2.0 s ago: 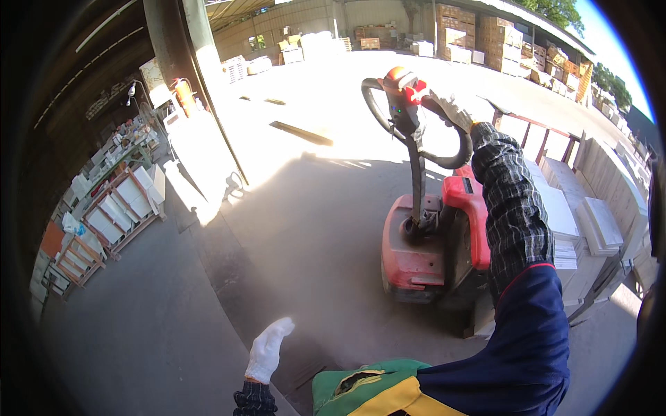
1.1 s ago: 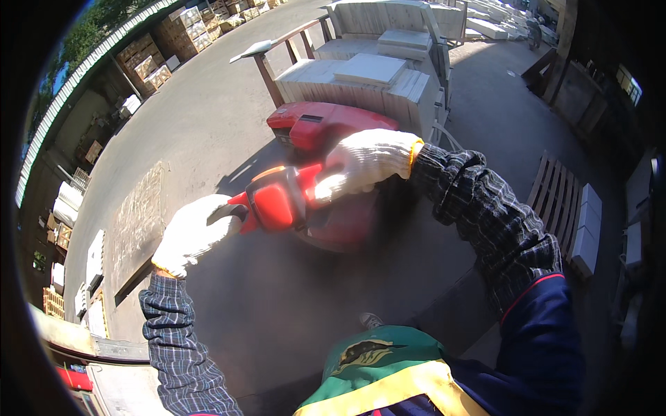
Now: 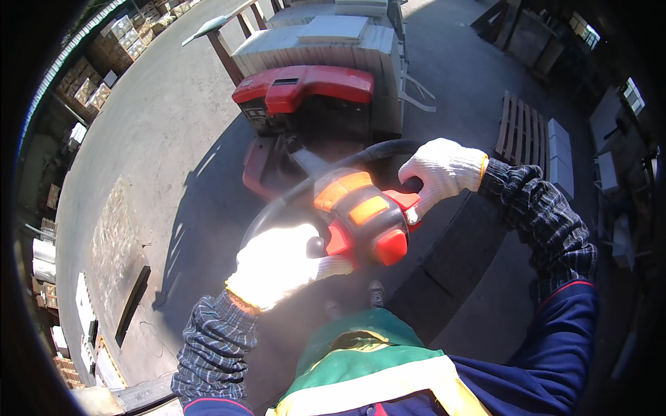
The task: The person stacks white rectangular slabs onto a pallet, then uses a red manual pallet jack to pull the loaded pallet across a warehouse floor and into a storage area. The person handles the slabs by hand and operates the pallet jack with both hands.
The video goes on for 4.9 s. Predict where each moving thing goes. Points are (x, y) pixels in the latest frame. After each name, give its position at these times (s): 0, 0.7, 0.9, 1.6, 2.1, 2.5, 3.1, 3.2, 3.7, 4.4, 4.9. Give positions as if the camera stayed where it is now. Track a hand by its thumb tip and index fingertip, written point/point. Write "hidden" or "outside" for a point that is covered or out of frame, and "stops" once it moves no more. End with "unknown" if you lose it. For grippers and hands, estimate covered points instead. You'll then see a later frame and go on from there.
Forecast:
red pallet jack: (302, 135) (297, 141) (310, 137) (312, 135) (315, 137) (320, 139) (323, 137) (323, 136) (325, 133) (335, 133) (351, 131)
pallet rack loaded with white slabs: (325, 33) (322, 38) (336, 36) (337, 31) (339, 32) (348, 32) (349, 31) (348, 29) (351, 25) (361, 25) (377, 21)
left hand: (334, 265)/(315, 242) (335, 262)/(320, 241) (334, 257)/(315, 240) (333, 250)/(317, 240) (334, 252)/(313, 242) (335, 258)/(313, 245) (329, 252)/(315, 247) (322, 256)/(314, 243) (320, 259)/(314, 242) (339, 259)/(316, 248) (344, 264)/(319, 253)
right hand: (411, 220)/(418, 188) (411, 219)/(419, 186) (407, 215)/(418, 187) (404, 219)/(415, 190) (402, 221)/(413, 189) (406, 230)/(414, 193) (407, 230)/(415, 195) (405, 230)/(415, 195) (402, 228)/(409, 195) (409, 229)/(415, 197) (416, 234)/(413, 203)

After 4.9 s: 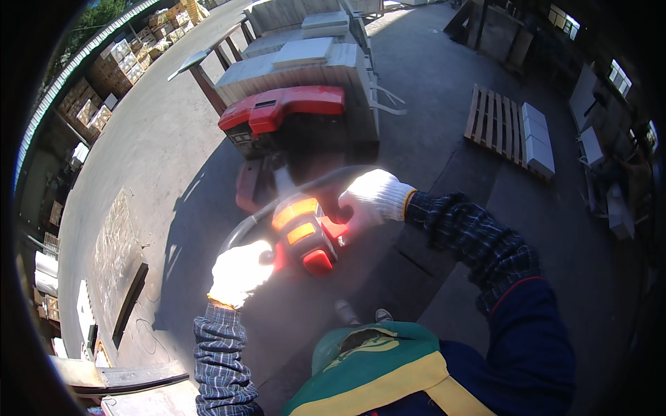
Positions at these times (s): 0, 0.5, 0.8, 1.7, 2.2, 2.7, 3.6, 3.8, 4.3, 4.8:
red pallet jack: (283, 152) (292, 149) (295, 150) (290, 162) (308, 162) (308, 158) (301, 160) (288, 169) (268, 184) (264, 185)
pallet rack loaded with white slabs: (297, 53) (307, 49) (312, 47) (304, 50) (324, 47) (325, 46) (315, 47) (292, 54) (259, 67) (251, 71)
left hand: (284, 266)/(265, 256) (272, 268)/(265, 260) (273, 273)/(268, 266) (294, 277)/(279, 270) (307, 285)/(286, 276) (307, 282)/(287, 276) (321, 289)/(300, 280) (326, 282)/(302, 272) (307, 253)/(298, 244) (324, 259)/(300, 233)
right hand: (345, 239)/(348, 211) (343, 243)/(351, 213) (346, 250)/(356, 219) (362, 250)/(376, 221) (368, 255)/(379, 225) (370, 255)/(380, 223) (383, 255)/(394, 227) (384, 251)/(399, 219) (387, 222)/(398, 201) (384, 223)/(398, 197)

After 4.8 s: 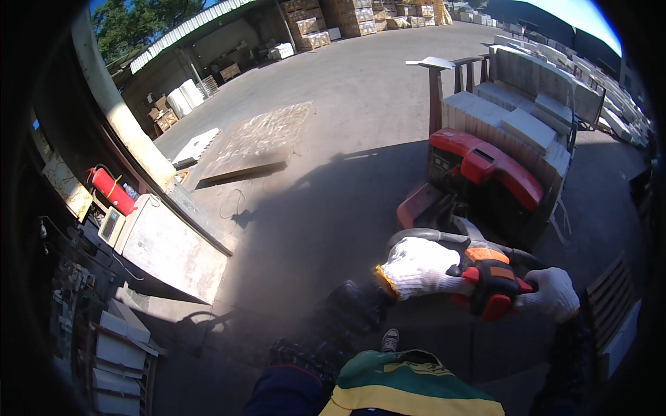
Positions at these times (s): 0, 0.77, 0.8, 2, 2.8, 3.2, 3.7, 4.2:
red pallet jack: (465, 205) (547, 235) (545, 236) (499, 239) (507, 235) (521, 245) (554, 271) (563, 294)
pallet rack loaded with white slabs: (515, 122) (602, 189) (598, 185) (562, 168) (568, 159) (586, 160) (616, 181) (630, 200)
left hand: (469, 288)/(459, 258) (471, 267)/(462, 254) (467, 266)/(459, 254) (440, 305)/(421, 283) (440, 329)/(422, 306) (440, 350)/(420, 325) (428, 374)/(412, 351) (439, 403)/(421, 379)
right hand: (509, 303)/(527, 295) (495, 270)/(506, 261) (497, 271)/(507, 260) (492, 320)/(506, 303) (493, 349)/(512, 327) (494, 369)/(516, 348) (493, 400)/(517, 374) outside/(524, 391)

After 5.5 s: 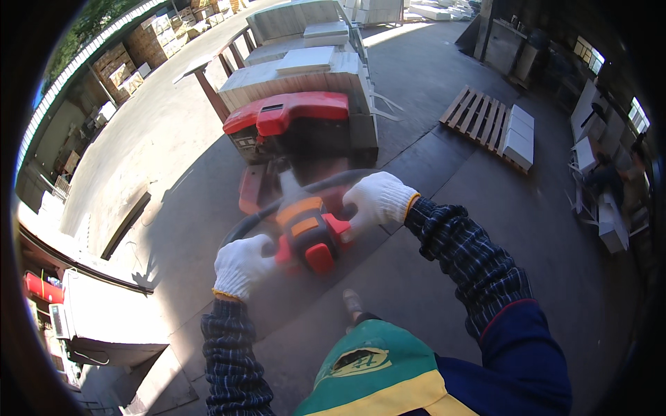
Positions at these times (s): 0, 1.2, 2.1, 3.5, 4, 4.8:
red pallet jack: (285, 156) (329, 167) (370, 185) (426, 260) (449, 303) (451, 305)
pallet rack loaded with white slabs: (299, 61) (346, 60) (390, 72) (446, 167) (508, 245) (502, 188)
left hand: (288, 255)/(266, 251) (313, 286)/(294, 281) (350, 304)/(331, 300) (407, 352)/(379, 352) (433, 379)/(407, 378) (426, 381)/(407, 383)
right hand: (346, 237)/(357, 210) (381, 266)/(387, 235) (422, 280)/(424, 248) (466, 318)/(463, 285) (491, 336)/(487, 305) (488, 349)/(482, 319)

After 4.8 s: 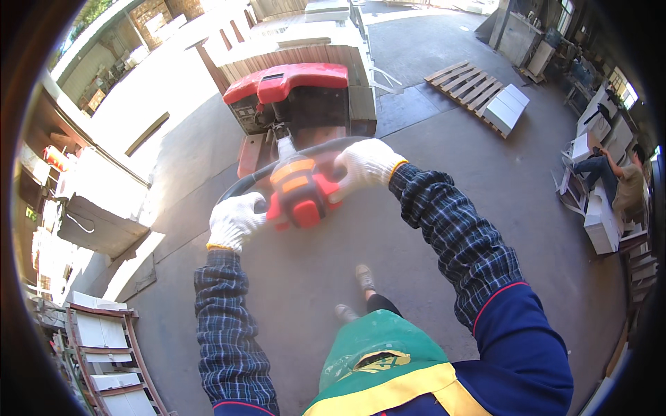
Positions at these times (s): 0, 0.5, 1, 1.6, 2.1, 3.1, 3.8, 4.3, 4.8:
red pallet jack: (285, 123) (301, 140) (325, 154) (336, 191) (353, 223) (405, 286) (402, 351) (434, 376) (457, 398)
pallet rack loaded with white slabs: (298, 35) (312, 38) (341, 41) (353, 61) (373, 81) (455, 145) (451, 256) (513, 307) (546, 348)
left hand: (273, 210)/(260, 209) (291, 243)/(273, 239) (299, 271)/(277, 265) (323, 301)/(298, 295) (338, 332)/(316, 323) (377, 375)/(348, 373) (411, 402)/(383, 396) outside/(387, 414) outside
right hand: (336, 197)/(341, 172) (355, 229)/(362, 204) (362, 258)/(370, 228) (388, 287)/(396, 258) (406, 314)/(410, 282) (439, 357)/(446, 325) (458, 378)/(464, 344) (462, 400)/(467, 369) outside/(471, 398)

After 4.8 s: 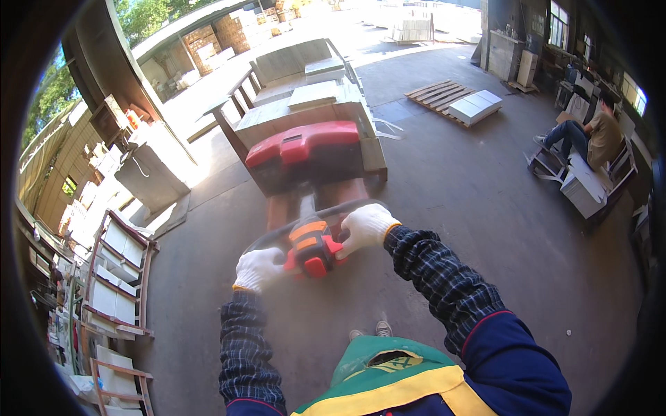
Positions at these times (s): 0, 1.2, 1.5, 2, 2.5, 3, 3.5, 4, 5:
red pallet jack: (307, 181) (341, 242) (353, 259) (351, 312) (364, 357) (386, 394) outside outside outside
pallet rack loaded with white slabs: (304, 95) (334, 130) (348, 140) (340, 192) (358, 254) (401, 321) (430, 394) outside hidden
left hand: (295, 266)/(278, 260) (316, 335)/(293, 327) (322, 357)/(300, 347) (325, 387)/(301, 375) outside/(313, 407) outside outside outside outside
right hand: (341, 255)/(349, 235) (372, 331)/(384, 305) (383, 352)/(393, 326) (385, 390)/(399, 359) outside/(411, 394) outside outside outside outside

